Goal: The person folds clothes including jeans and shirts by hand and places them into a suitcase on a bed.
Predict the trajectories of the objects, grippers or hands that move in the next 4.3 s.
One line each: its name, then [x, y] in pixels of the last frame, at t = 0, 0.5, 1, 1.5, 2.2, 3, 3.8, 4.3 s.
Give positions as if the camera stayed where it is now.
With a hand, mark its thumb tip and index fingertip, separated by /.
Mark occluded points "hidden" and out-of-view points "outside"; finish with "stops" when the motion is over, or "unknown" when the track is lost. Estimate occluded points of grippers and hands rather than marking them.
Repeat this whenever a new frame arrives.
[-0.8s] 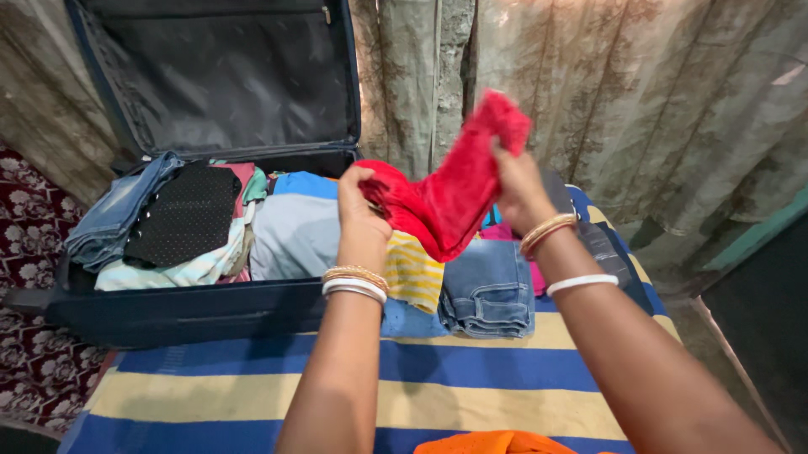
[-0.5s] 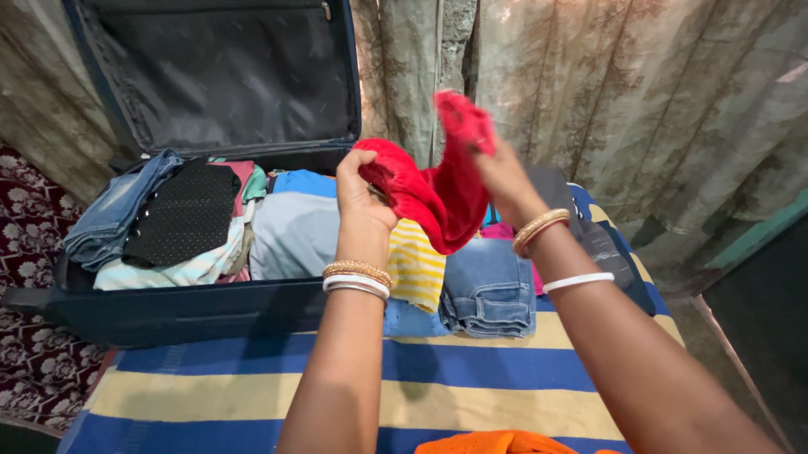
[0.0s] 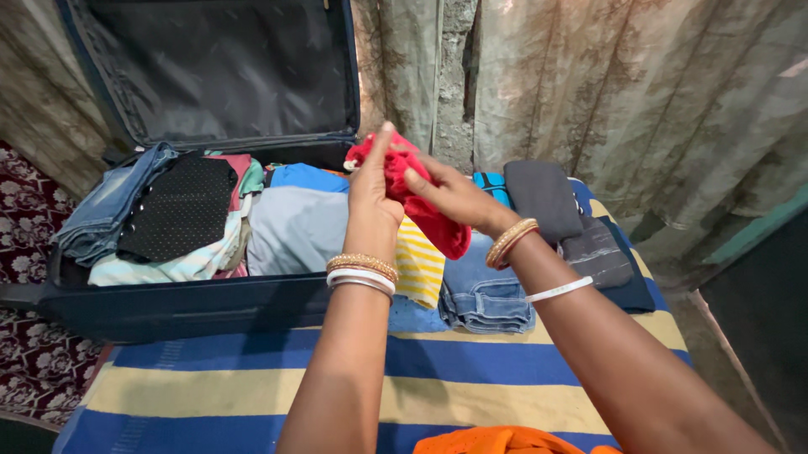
red velvet garment: [414, 192] [391, 154] [405, 164] [397, 184] [437, 159] [471, 201] [482, 189] [484, 189]
left hand: [389, 130]/[386, 134] [366, 144]/[366, 131] [370, 178]/[364, 160] [338, 152]/[360, 148] [417, 135]/[417, 125] [453, 191]/[452, 194] [469, 190]/[455, 189] [489, 191]/[480, 171]
right hand: [409, 174]/[395, 156] [429, 155]/[433, 135] [456, 145]/[453, 137] [409, 139]/[430, 104] [450, 145]/[447, 152] [487, 187]/[488, 185] [500, 181]/[512, 161] [488, 191]/[496, 171]

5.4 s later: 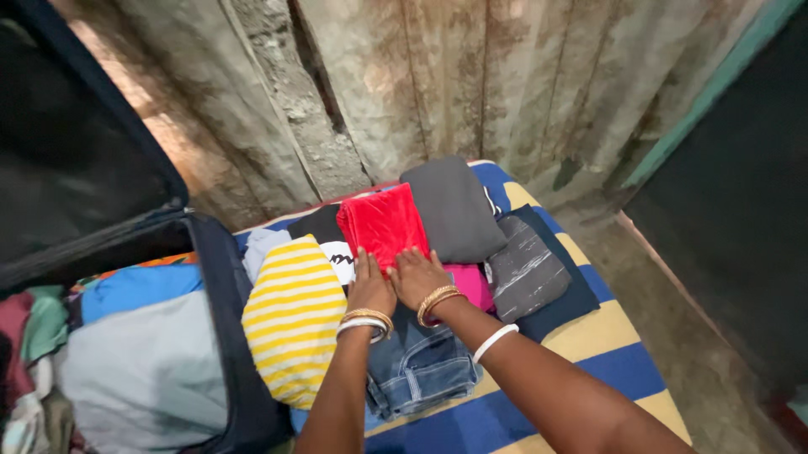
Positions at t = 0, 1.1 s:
left hand: [389, 275]/[369, 256] [134, 300]/[172, 292]
right hand: [391, 271]/[401, 258] [193, 310]/[214, 307]

